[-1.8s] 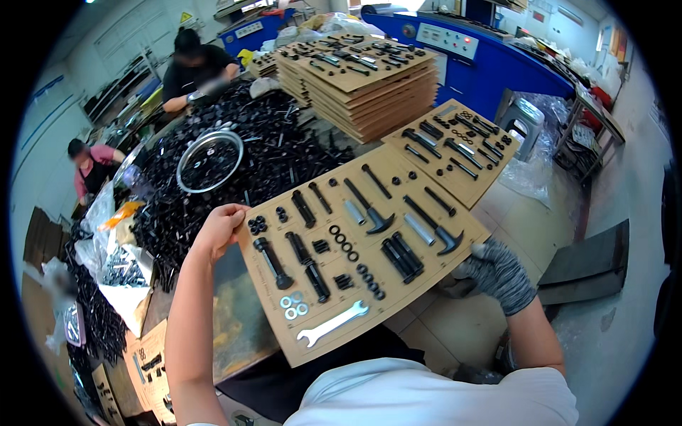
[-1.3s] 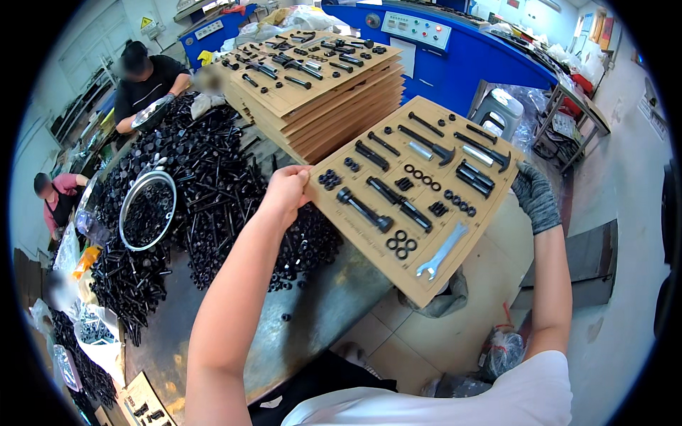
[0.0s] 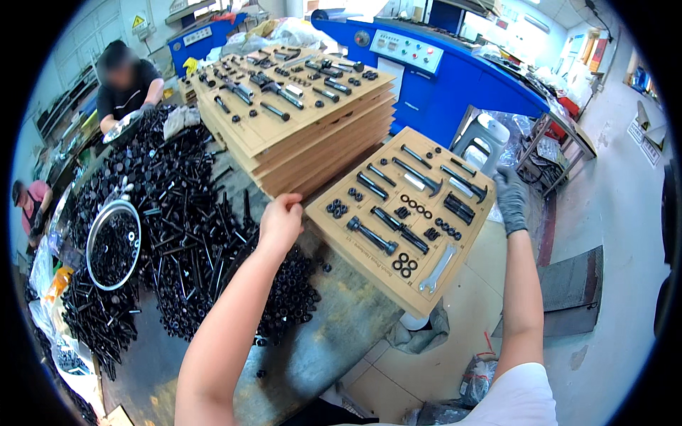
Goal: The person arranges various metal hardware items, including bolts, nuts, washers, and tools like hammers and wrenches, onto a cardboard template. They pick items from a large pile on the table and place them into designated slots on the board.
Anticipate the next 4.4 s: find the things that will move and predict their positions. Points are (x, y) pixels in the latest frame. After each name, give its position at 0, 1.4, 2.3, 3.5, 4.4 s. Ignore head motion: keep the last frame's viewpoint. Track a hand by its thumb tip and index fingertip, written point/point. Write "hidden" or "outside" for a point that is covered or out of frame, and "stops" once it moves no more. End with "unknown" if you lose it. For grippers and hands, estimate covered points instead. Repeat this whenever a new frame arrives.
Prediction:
cardboard hardware template board: (405, 213) (418, 239) stops
cardboard hardware template board: outside outside outside (212, 421) (205, 415)
right hand: (496, 178)/(497, 168) (309, 335)/(298, 320) unknown

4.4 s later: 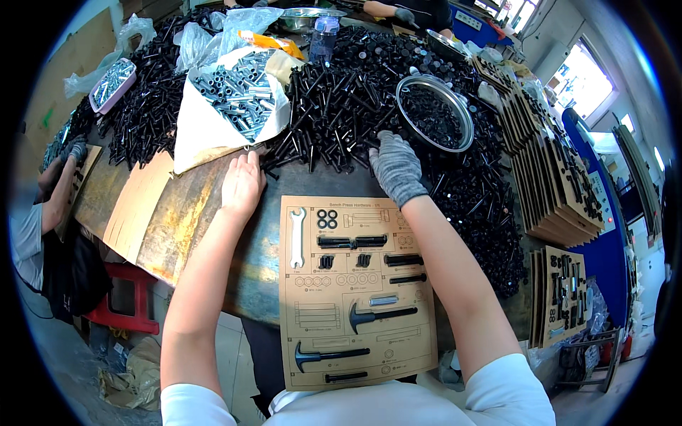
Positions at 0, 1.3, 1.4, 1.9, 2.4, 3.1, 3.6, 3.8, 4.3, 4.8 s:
bunch of black bolts: hidden (307, 312) (305, 315) (320, 317) (323, 316) (323, 307) stops
left hand: (257, 172)/(254, 161) (293, 331)/(289, 320) (290, 332)/(289, 317) (305, 335)/(301, 316) (313, 332)/(311, 311) (481, 272)/(488, 265) (467, 275)/(472, 268) (472, 282)/(476, 273) (475, 284)/(482, 273) (481, 268)/(478, 265)
right hand: (373, 151)/(382, 139) (327, 324)/(322, 310) (324, 335)/(318, 319) (335, 338)/(333, 305) (339, 333)/(338, 304) (490, 289)/(496, 277) (485, 298)/(496, 285) (481, 295)/(491, 283) (478, 293)/(489, 279) (492, 304)/(499, 294)

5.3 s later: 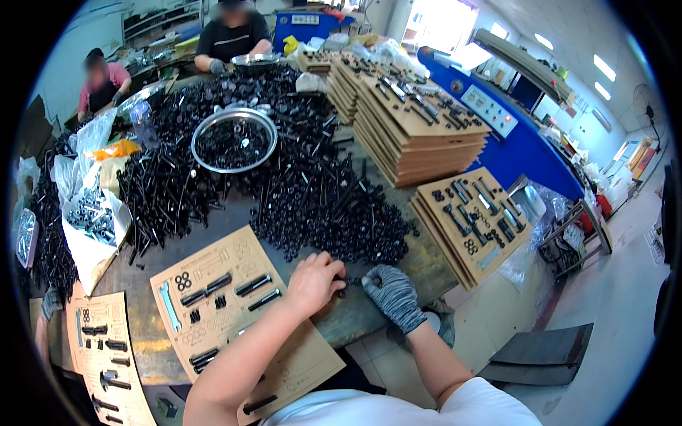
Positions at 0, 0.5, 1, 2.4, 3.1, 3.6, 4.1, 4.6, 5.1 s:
handful of large black nuts: (339, 279) hidden hidden (346, 279) (170, 324) (196, 341) stops
handful of small black nuts: hidden hidden hidden (359, 281) (359, 295) (357, 303) (257, 254) (238, 251) (239, 250)
left hand: (341, 285)/(340, 275) (337, 302)/(338, 294) (339, 318)/(337, 305) (346, 282)/(348, 273) (170, 332)/(169, 321) (188, 351)/(185, 341) (181, 353)/(175, 339) (181, 351)/(175, 338) (176, 327)/(168, 314)
right hand: (365, 284)/(371, 278) (352, 299)/(355, 290) (362, 311)/(366, 292) (367, 284)/(366, 271) (347, 307)/(348, 294) (342, 313)/(340, 303) (239, 270)/(232, 260) (232, 262)/(216, 251) (278, 276)/(273, 265)

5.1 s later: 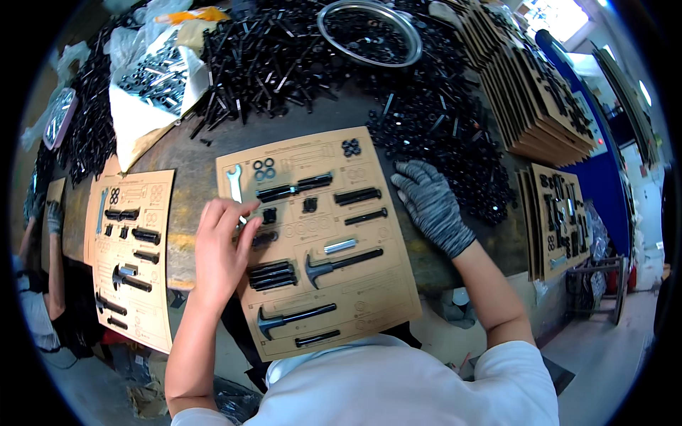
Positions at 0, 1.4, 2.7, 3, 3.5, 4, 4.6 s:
few black hex nuts: hidden (383, 223) (363, 316) (360, 320) (358, 322) stops
left hand: (259, 224)/(255, 205) (401, 234)/(400, 220) (366, 334)/(364, 324) (366, 339)/(360, 329) (363, 333)/(350, 322) (156, 126)/(159, 114) (151, 126)/(146, 123)
right hand: (402, 192)/(398, 178) (438, 230)/(439, 218) (402, 269)/(398, 251) (370, 319)/(368, 304) (455, 202)/(451, 195) (513, 169)/(517, 159) (384, 289)/(383, 280)

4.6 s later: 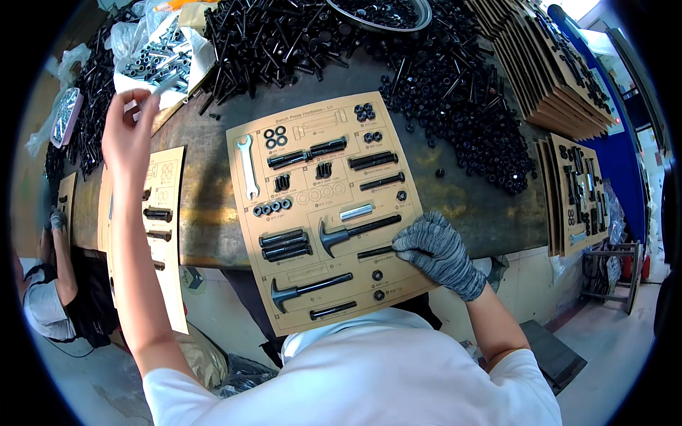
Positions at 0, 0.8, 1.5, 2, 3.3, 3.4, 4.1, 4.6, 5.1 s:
silver metal sleeve: (164, 87) (311, 274) stops
few black washers: hidden hidden hidden hidden (259, 110) (256, 111) (294, 168) (325, 202) (311, 205)
few black washers: hidden hidden hidden hidden hidden hidden (309, 154) (339, 195) (335, 196)
left hand: (155, 102)/(150, 99) (298, 298)/(296, 290) (270, 239)/(269, 235) (264, 256)/(262, 251) (243, 104)/(247, 96) (242, 105)/(246, 100) (284, 171)/(272, 177) (318, 208)/(306, 205) (292, 225)/(299, 215)
right hand: (402, 256)/(401, 247) (415, 240)/(410, 227) (375, 14)/(376, 9) (385, 9)/(387, 8) (297, 12)/(305, 5) outside (308, 152)/(314, 142) (340, 199)/(340, 186) (341, 213)/(328, 199)

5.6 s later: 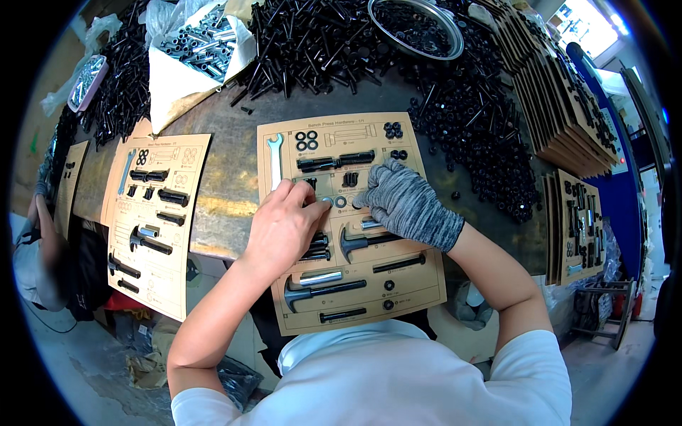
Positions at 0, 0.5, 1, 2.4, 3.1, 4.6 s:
left hand: (318, 214)/(325, 204) (319, 219)/(330, 208) (331, 220)/(344, 207) (288, 135)/(290, 133) (334, 77)/(337, 70) (331, 133)/(329, 119)
right hand: (368, 212)/(359, 199) (384, 206)/(374, 194) (384, 206)/(374, 192) (360, 63)/(363, 53) (395, 57)/(392, 49) (416, 68)/(416, 66)

